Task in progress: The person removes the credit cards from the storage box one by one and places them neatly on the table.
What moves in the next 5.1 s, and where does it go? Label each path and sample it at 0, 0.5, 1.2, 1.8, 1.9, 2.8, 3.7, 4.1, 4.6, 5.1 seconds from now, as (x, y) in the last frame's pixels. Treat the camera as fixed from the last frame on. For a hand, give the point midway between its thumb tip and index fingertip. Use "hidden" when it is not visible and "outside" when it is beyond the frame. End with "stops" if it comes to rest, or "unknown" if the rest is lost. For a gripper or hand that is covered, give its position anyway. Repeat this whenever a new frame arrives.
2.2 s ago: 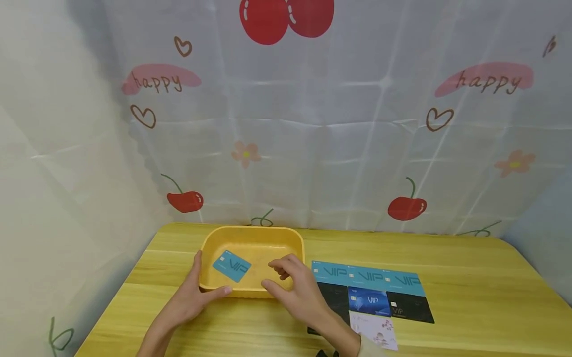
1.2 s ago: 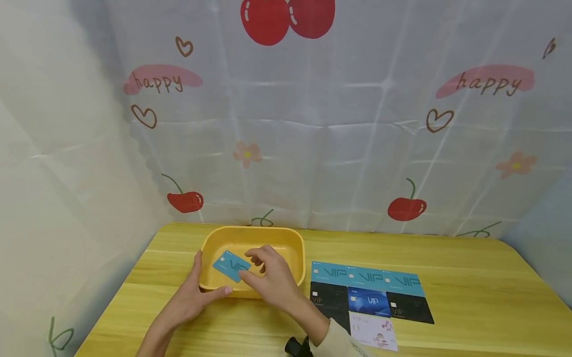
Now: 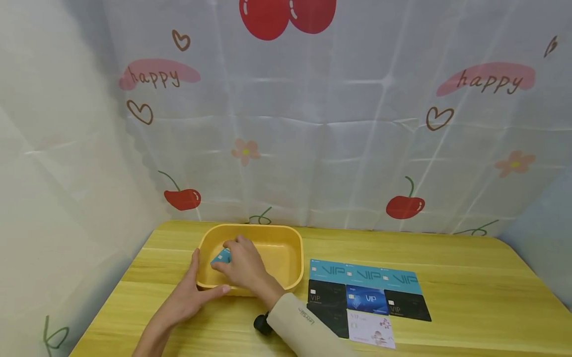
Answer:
teal VIP card: (225, 259) (224, 260) (225, 262) (224, 263) (224, 263) (224, 263) (221, 259) (227, 257) (233, 259) (239, 272)
right hand: (221, 257) (223, 265) (231, 268) (231, 269) (231, 269) (229, 273) (224, 259) (229, 258) (235, 259) (240, 271)

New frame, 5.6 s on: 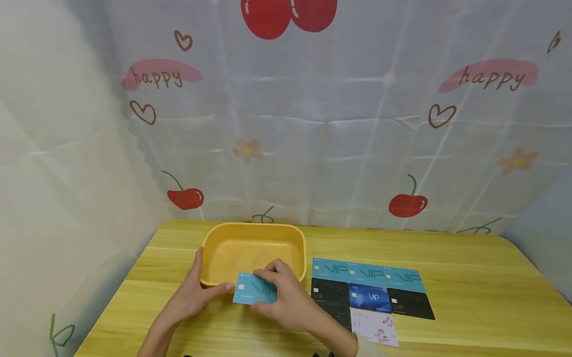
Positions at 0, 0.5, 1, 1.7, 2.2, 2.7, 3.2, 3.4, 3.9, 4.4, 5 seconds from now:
teal VIP card: (256, 290) (275, 296) (294, 305) (322, 312) (343, 314) (370, 315) (383, 314) (392, 314) (406, 323) (418, 337) (417, 336)
right hand: (253, 288) (270, 295) (286, 304) (312, 310) (333, 313) (360, 316) (374, 316) (384, 315) (399, 325) (413, 336) (415, 332)

